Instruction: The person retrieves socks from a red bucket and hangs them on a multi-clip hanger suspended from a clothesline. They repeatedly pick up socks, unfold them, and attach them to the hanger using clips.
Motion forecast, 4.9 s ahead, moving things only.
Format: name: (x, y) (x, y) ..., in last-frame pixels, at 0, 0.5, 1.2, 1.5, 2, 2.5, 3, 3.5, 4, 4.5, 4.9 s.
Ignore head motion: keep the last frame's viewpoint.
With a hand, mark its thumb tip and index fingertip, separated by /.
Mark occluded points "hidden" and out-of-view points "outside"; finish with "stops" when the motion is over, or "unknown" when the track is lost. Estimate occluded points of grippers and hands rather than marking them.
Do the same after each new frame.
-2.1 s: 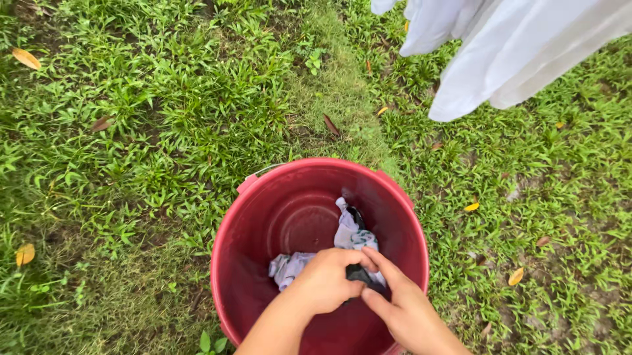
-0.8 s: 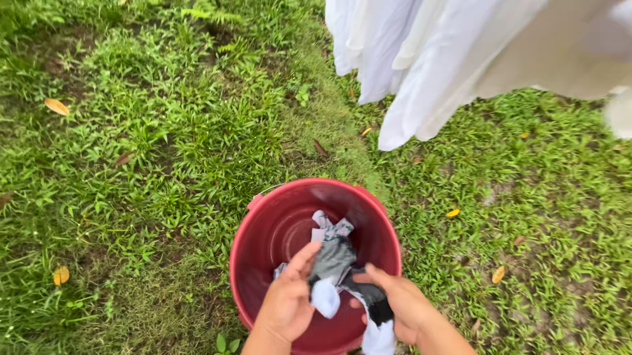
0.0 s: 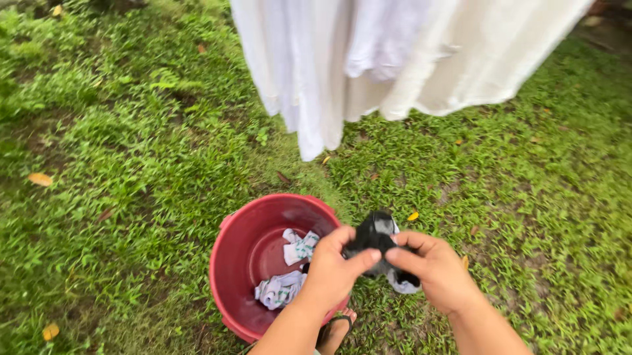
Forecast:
grey, black and white pair of socks: (377, 245) (424, 272) (462, 294) (485, 284) (505, 281) (522, 280) (517, 286) (606, 291) outside hidden hidden
left hand: (380, 253)/(372, 243) (423, 264)/(420, 257) (471, 240)/(468, 254) (509, 273)/(500, 260) (521, 270)/(518, 253) (547, 253)/(553, 237) (563, 257)/(557, 245) outside outside unknown
right hand: (391, 253)/(386, 245) (470, 244)/(460, 239) (492, 264)/(482, 259) (518, 254)/(512, 247) (548, 278)/(544, 267) (592, 274)/(593, 254) (624, 290)/(618, 250) outside outside unknown

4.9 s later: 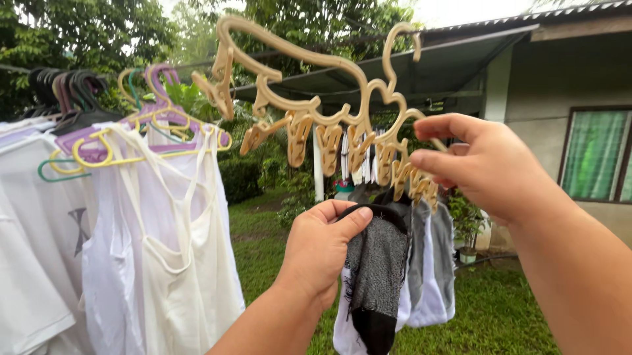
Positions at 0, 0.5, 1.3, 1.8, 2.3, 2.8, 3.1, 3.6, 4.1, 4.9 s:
grey, black and white pair of socks: (375, 276) (384, 258) (375, 246) (382, 247) (375, 239) (375, 239) (375, 239) hidden hidden hidden
beige multi-clip hanger: (360, 113) (368, 113) (364, 118) (362, 117) (361, 122) (355, 137) hidden hidden hidden hidden
left hand: (367, 212)/(366, 212) (379, 193)/(377, 195) (373, 189)/(367, 189) (376, 190)/(375, 183) (368, 212)/(341, 191) (296, 346)/(266, 304) outside outside outside outside
right hand: (407, 156)/(409, 128) (410, 166)/(385, 136) (385, 165)/(392, 158) (383, 169)/(394, 159) (384, 176)/(380, 125) outside/(311, 325) outside outside outside outside

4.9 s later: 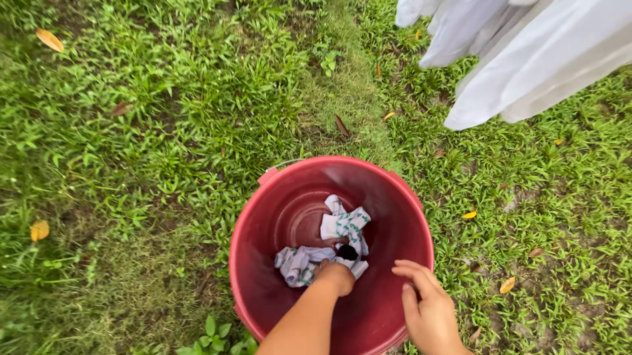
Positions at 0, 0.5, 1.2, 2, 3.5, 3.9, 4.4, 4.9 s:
pair of white socks with black logo: hidden hidden hidden hidden hidden hidden (332, 234) (368, 257)
white sock with black tip: (348, 261) (327, 223) (286, 215) stops
left hand: (348, 275)/(337, 261) (325, 227)/(320, 223) (310, 223)/(307, 217) (325, 231)/(320, 205) (337, 240)/(330, 236) (336, 223)/(334, 218) (331, 225)/(331, 215) (343, 314)/(348, 310)
right hand: (407, 284)/(398, 270) (420, 290)/(414, 277) (412, 285)/(401, 275) (402, 285)/(392, 275) (406, 284)/(397, 274) (406, 285)/(397, 274) (389, 273)/(388, 259) (380, 237)/(374, 226)

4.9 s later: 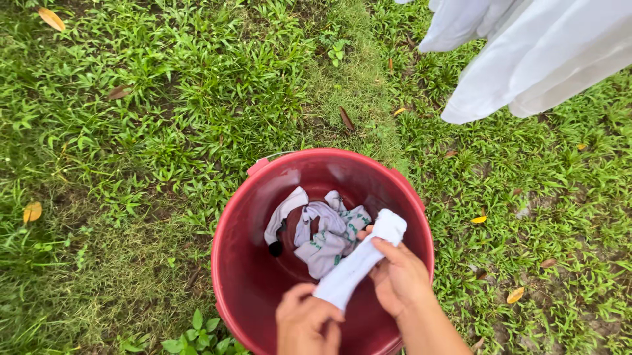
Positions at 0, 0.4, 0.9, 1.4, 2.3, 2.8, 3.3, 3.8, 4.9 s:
pair of white socks with black logo: (360, 260) (349, 265) (346, 312) (384, 293) (369, 300) (354, 304) (455, 348) outside outside
left hand: (329, 320)/(334, 316) (293, 271)/(289, 278) (330, 312)/(344, 308) (300, 230)/(300, 222) (300, 309)/(307, 292) (273, 306)/(262, 294) outside/(450, 293) (411, 317)/(421, 311) outside
right hand: (376, 240)/(371, 228) (388, 263)/(383, 238) (348, 327)/(341, 288) (382, 284)/(386, 284) (403, 290)/(375, 280) (454, 291)/(431, 282) (502, 332)/(460, 313) outside/(501, 349) outside

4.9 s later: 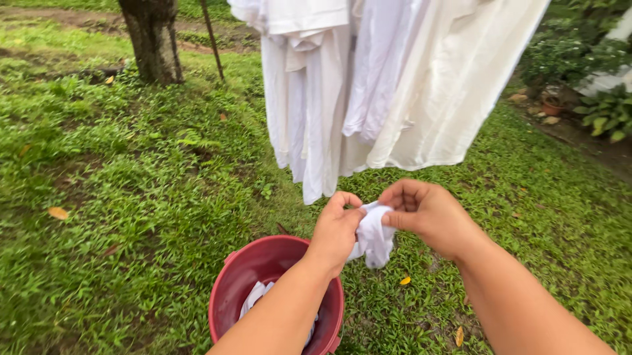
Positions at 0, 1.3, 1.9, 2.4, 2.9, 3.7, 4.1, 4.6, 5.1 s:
pair of white socks with black logo: (372, 234) outside hidden hidden hidden hidden hidden hidden hidden
left hand: (364, 209)/(362, 205) outside unknown
right hand: (383, 220)/(381, 205) outside unknown

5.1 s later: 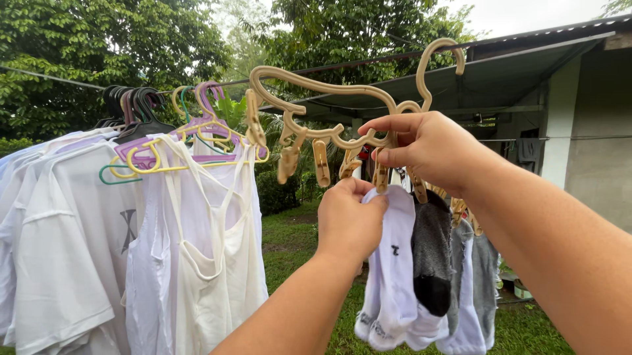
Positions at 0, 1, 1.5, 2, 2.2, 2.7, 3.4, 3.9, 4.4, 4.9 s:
pair of white socks with black logo: (390, 266) (379, 267) (371, 250) hidden hidden hidden hidden hidden hidden hidden
beige multi-clip hanger: (390, 128) (388, 140) (375, 173) hidden hidden hidden hidden hidden hidden hidden
left hand: (384, 201)/(376, 198) (368, 198)/(362, 190) (312, 301)/(298, 278) outside outside outside outside outside outside outside
right hand: (379, 160)/(363, 136) (381, 171)/(370, 138) (309, 343)/(296, 311) outside outside outside outside outside outside outside

